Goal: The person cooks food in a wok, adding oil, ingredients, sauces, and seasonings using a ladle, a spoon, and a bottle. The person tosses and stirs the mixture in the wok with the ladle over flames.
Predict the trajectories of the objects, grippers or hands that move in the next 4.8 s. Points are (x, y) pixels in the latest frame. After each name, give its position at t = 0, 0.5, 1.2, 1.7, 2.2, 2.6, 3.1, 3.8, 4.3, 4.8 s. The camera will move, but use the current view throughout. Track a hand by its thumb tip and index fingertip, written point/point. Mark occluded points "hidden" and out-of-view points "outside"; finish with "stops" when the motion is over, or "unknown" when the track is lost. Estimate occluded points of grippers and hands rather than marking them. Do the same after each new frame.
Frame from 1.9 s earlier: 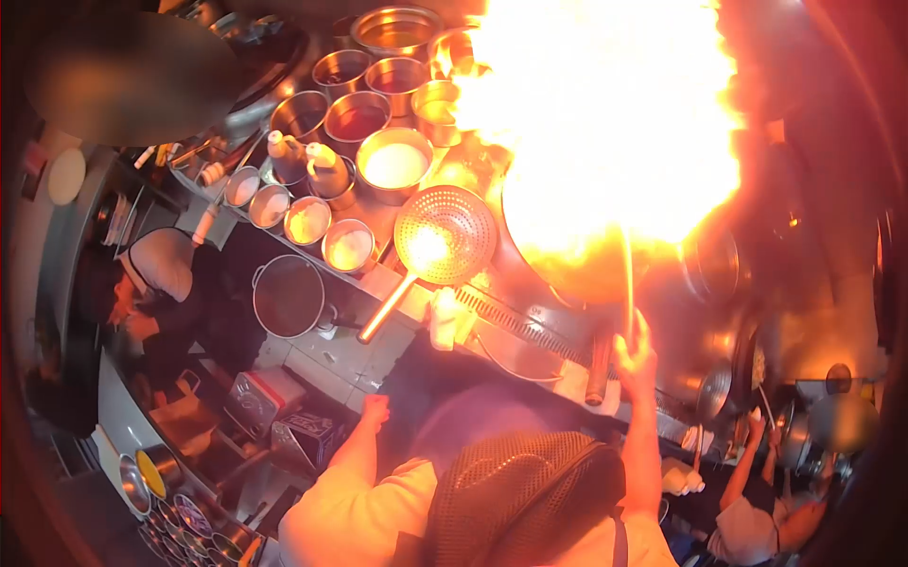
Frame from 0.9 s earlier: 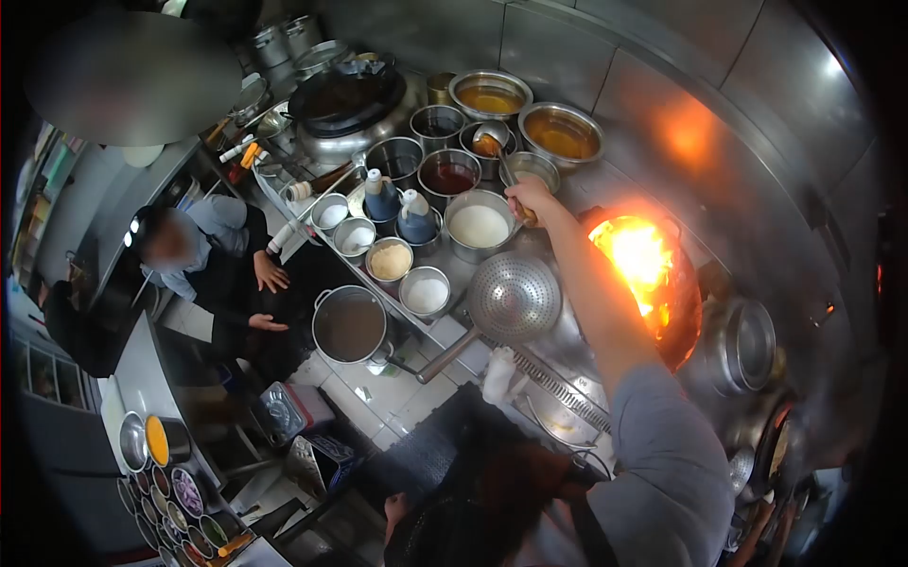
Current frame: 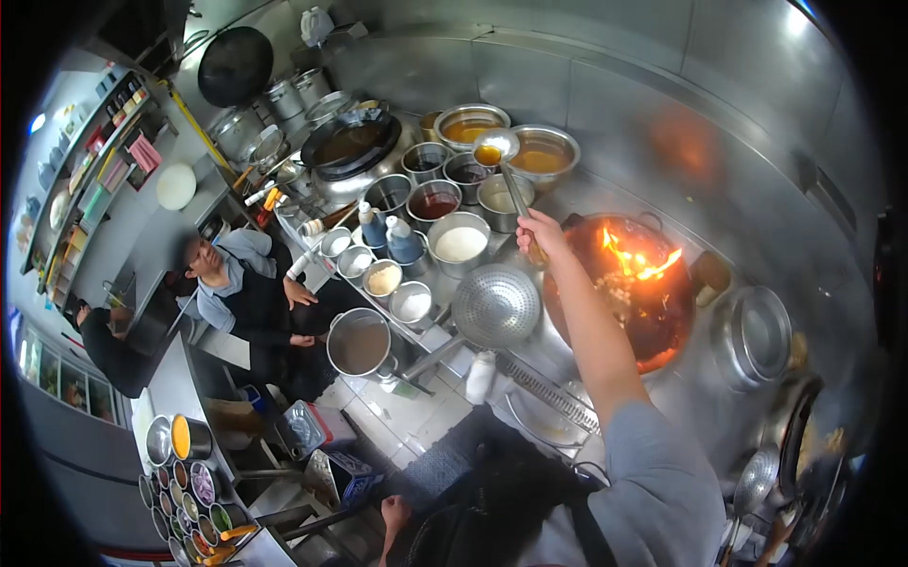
long steel ladle with wooden handle: (512, 189) (640, 307) (688, 406) (645, 381) (711, 407) (775, 380) (766, 387) (689, 366) (762, 391) (773, 381)
left hand: (404, 495)/(405, 499) (559, 408)/(559, 392) (585, 395)/(599, 368) (585, 399)/(604, 374) (594, 401)/(604, 371) (593, 407)/(602, 380) (606, 383)/(608, 376) (566, 420)/(572, 416) (527, 458)/(529, 453) (551, 443)/(550, 438)
right hand: (522, 220)/(522, 219) (650, 354)/(655, 330) (725, 476)/(714, 445) (642, 403)/(649, 378) (691, 468)/(710, 446) (758, 412)/(766, 403) (773, 411)/(767, 418) (671, 432)/(689, 412) (750, 410)/(761, 400) (776, 406)/(772, 414)

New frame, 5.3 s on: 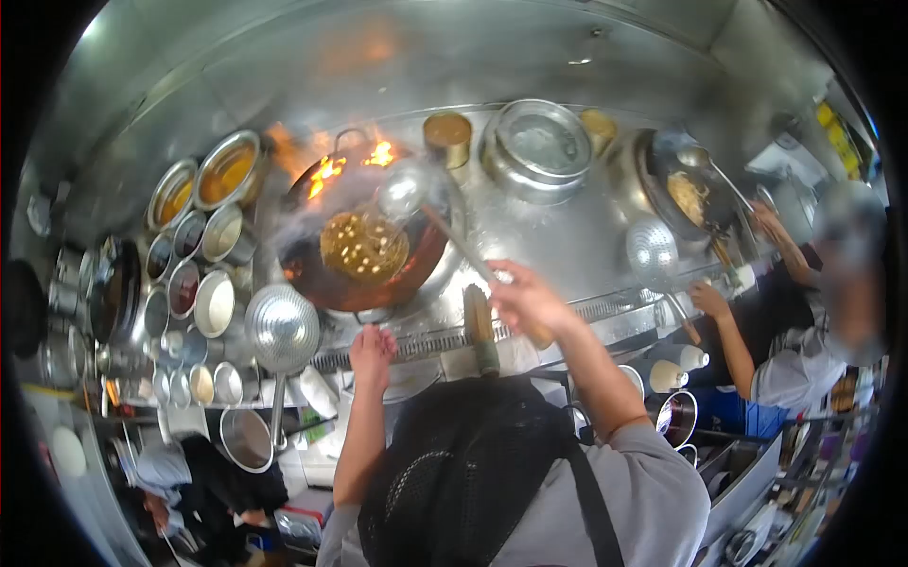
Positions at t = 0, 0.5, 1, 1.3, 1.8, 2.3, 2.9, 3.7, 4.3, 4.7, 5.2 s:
long steel ladle with wooden handle: (461, 248) (528, 130) (634, 103) (646, 106) (680, 144) (670, 171) (633, 168) stops
left hand: (369, 324)/(378, 328) (383, 355)/(386, 359) (401, 339)/(403, 343) (408, 334)/(411, 338) (410, 327)/(413, 330) (413, 332)/(416, 335) (419, 357)/(423, 358) unknown
right hand: (492, 287)/(488, 266) (533, 180)/(542, 155) (625, 128)/(635, 118) (640, 139)/(650, 126) (669, 174)/(680, 163) (657, 203)/(667, 194) (645, 177)/(645, 185) stops

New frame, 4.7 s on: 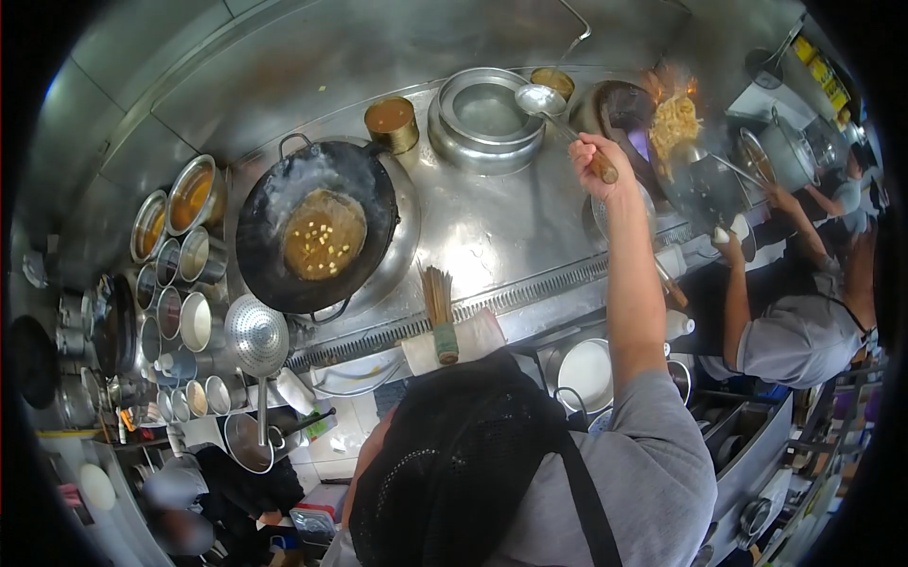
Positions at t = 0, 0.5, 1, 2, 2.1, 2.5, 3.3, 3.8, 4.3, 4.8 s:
long steel ladle with wooden handle: (567, 130) (570, 128) (561, 140) (421, 219) (464, 206) (599, 166) (360, 232) (149, 343) (141, 356) (134, 352)
left hand: (402, 402)/(417, 402) (402, 402)/(415, 402) (404, 403)/(413, 402) (408, 411)/(402, 403) (408, 412)/(403, 403) (406, 403)/(404, 398) (392, 415)/(389, 411) (222, 424)/(210, 420) (180, 364)/(157, 378) (176, 361)/(160, 374)
right hand: (581, 133)/(586, 142) (582, 131)/(585, 142) (576, 153)/(586, 166) (477, 285)/(469, 253) (498, 282)/(499, 251) (582, 217)/(601, 196) (410, 284)/(401, 248) (174, 360)/(167, 337) (149, 363)/(146, 343) (143, 361)/(145, 340)

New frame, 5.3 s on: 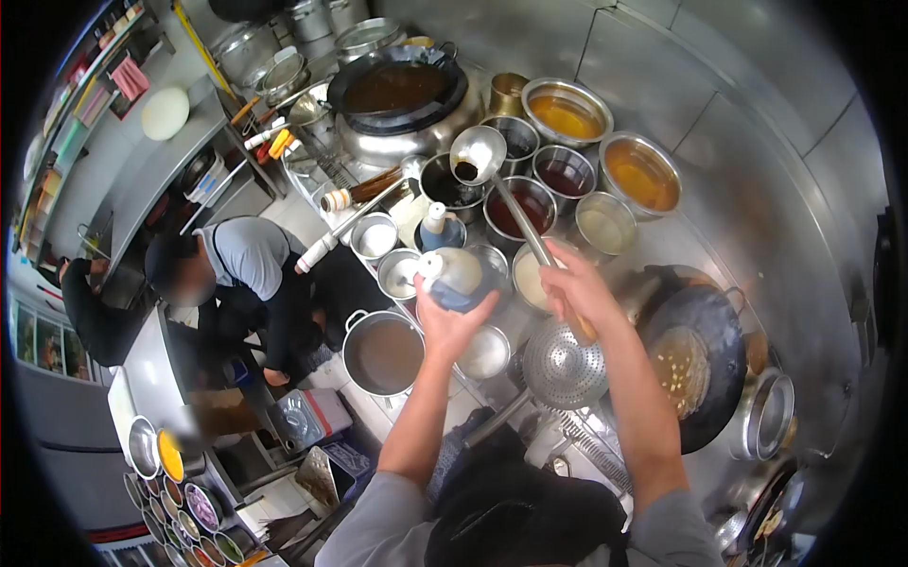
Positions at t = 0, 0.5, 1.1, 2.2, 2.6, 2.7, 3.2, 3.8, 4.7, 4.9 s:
long steel ladle with wooden handle: (521, 220) (713, 426) (702, 506) (700, 505) (704, 495) (707, 475) (711, 456) (620, 240) (528, 185) (530, 182)
blue sauce bottle, partly full: (454, 278) (581, 377) (654, 431) (651, 431) (657, 422) (669, 413) (565, 315) (481, 246) (482, 264) (482, 264)
left hand: (494, 295)/(437, 261) (607, 408)/(608, 340) (681, 458)/(668, 432) (679, 462)/(667, 433) (687, 448)/(684, 410) (695, 442)/(694, 399) (608, 338)/(568, 286) (501, 264)/(473, 221) (450, 250)/(416, 211) (448, 252)/(414, 213)
right hand: (545, 274)/(551, 245) (690, 497)/(707, 466) (678, 558)/(689, 534) (682, 554)/(689, 530) (685, 541)/(693, 517) (684, 519)/(700, 497) (694, 516)/(708, 495) (614, 318)/(629, 288) (528, 220)/(542, 203) (530, 217)/(545, 202)

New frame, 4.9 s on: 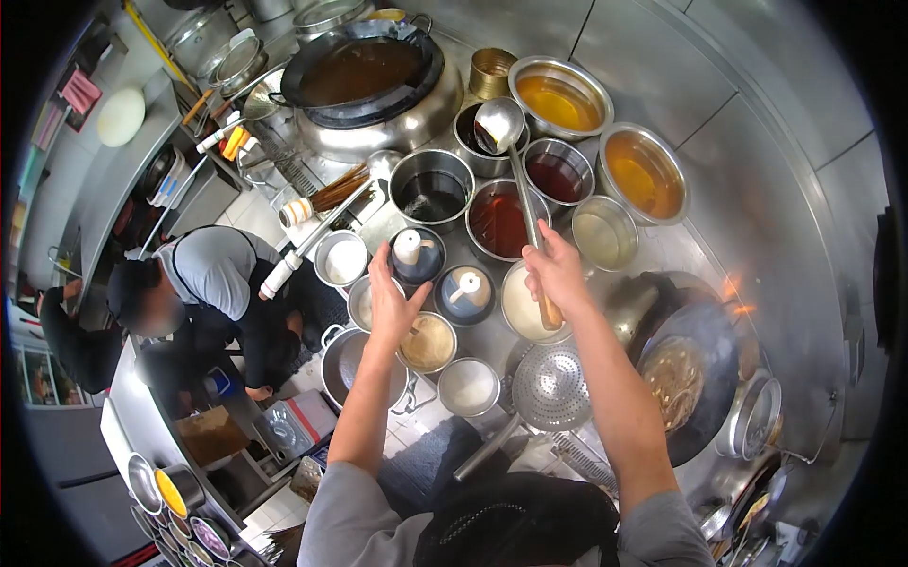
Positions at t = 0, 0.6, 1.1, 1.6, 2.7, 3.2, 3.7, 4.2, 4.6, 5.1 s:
long steel ladle with wooden handle: (525, 203) (516, 207) (663, 264) (686, 456) (709, 491) (697, 495) (697, 493) (698, 493) (699, 482) (680, 480)
blue sauce bottle, full: (413, 254) (413, 254) (413, 247) (401, 261) (660, 450) (668, 434) (668, 434) (673, 433) (659, 455) (384, 307)
left hand: (427, 284)/(384, 243) (424, 284)/(381, 241) (438, 267)/(396, 234) (438, 272)/(380, 225) (683, 474)/(679, 432) (692, 456)/(676, 426) (692, 456)/(674, 427) (693, 455)/(684, 418) (678, 475)/(680, 426) (433, 309)/(350, 278)
right hand: (525, 251)/(541, 224) (515, 257)/(531, 229) (671, 364)/(669, 324) (653, 507)/(676, 489) (681, 536)/(701, 515) (672, 546)/(681, 523) (674, 542)/(683, 519) (679, 538)/(684, 516) (679, 523)/(696, 502) (658, 526)/(672, 506)

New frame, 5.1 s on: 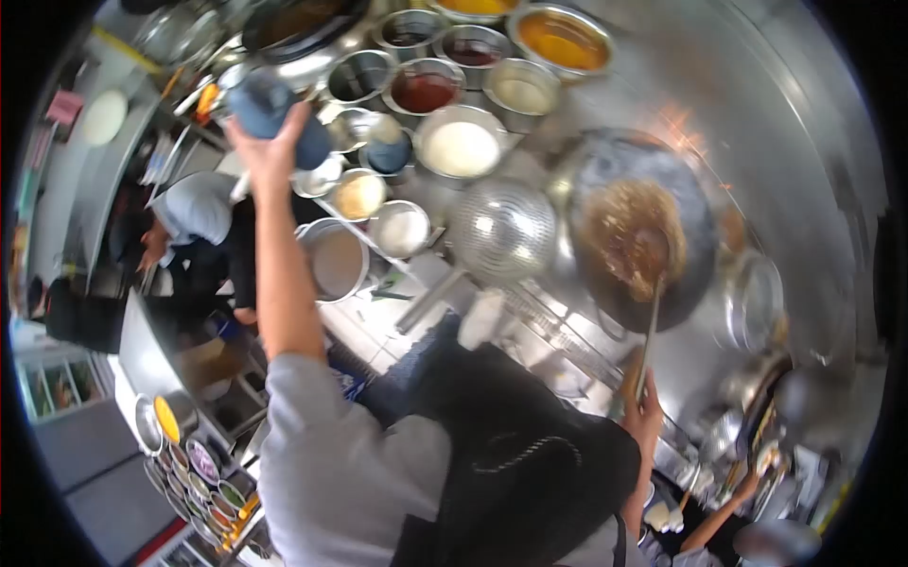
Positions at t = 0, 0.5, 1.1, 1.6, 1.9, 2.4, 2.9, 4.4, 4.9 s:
long steel ladle with wooden handle: (651, 329) (645, 327) (681, 365) (683, 412) (282, 426) (201, 303) (197, 265) (212, 273) (216, 278)
blue sauce bottle, full: (277, 118) (335, 109) (341, 123) stops
small steel seasoning spoon: hidden hidden hidden (309, 210) (309, 210) (294, 174) (307, 180) (369, 203) (376, 202)
left hand: (303, 104)/(253, 102) (355, 100)/(313, 93) (400, 219)/(342, 193) (678, 418)/(689, 387) (227, 419)/(259, 435) (175, 307)/(191, 321) (178, 263)/(189, 278) (176, 285)/(190, 300) (177, 291)/(193, 307)
right hand: (634, 390)/(650, 367) (619, 382)/(643, 361) (660, 431)/(678, 403) (706, 519)/(691, 475) (468, 304)/(468, 276) (315, 164)/(319, 169) (337, 166)/(338, 172) (422, 199)/(415, 201) (429, 196)/(420, 198)

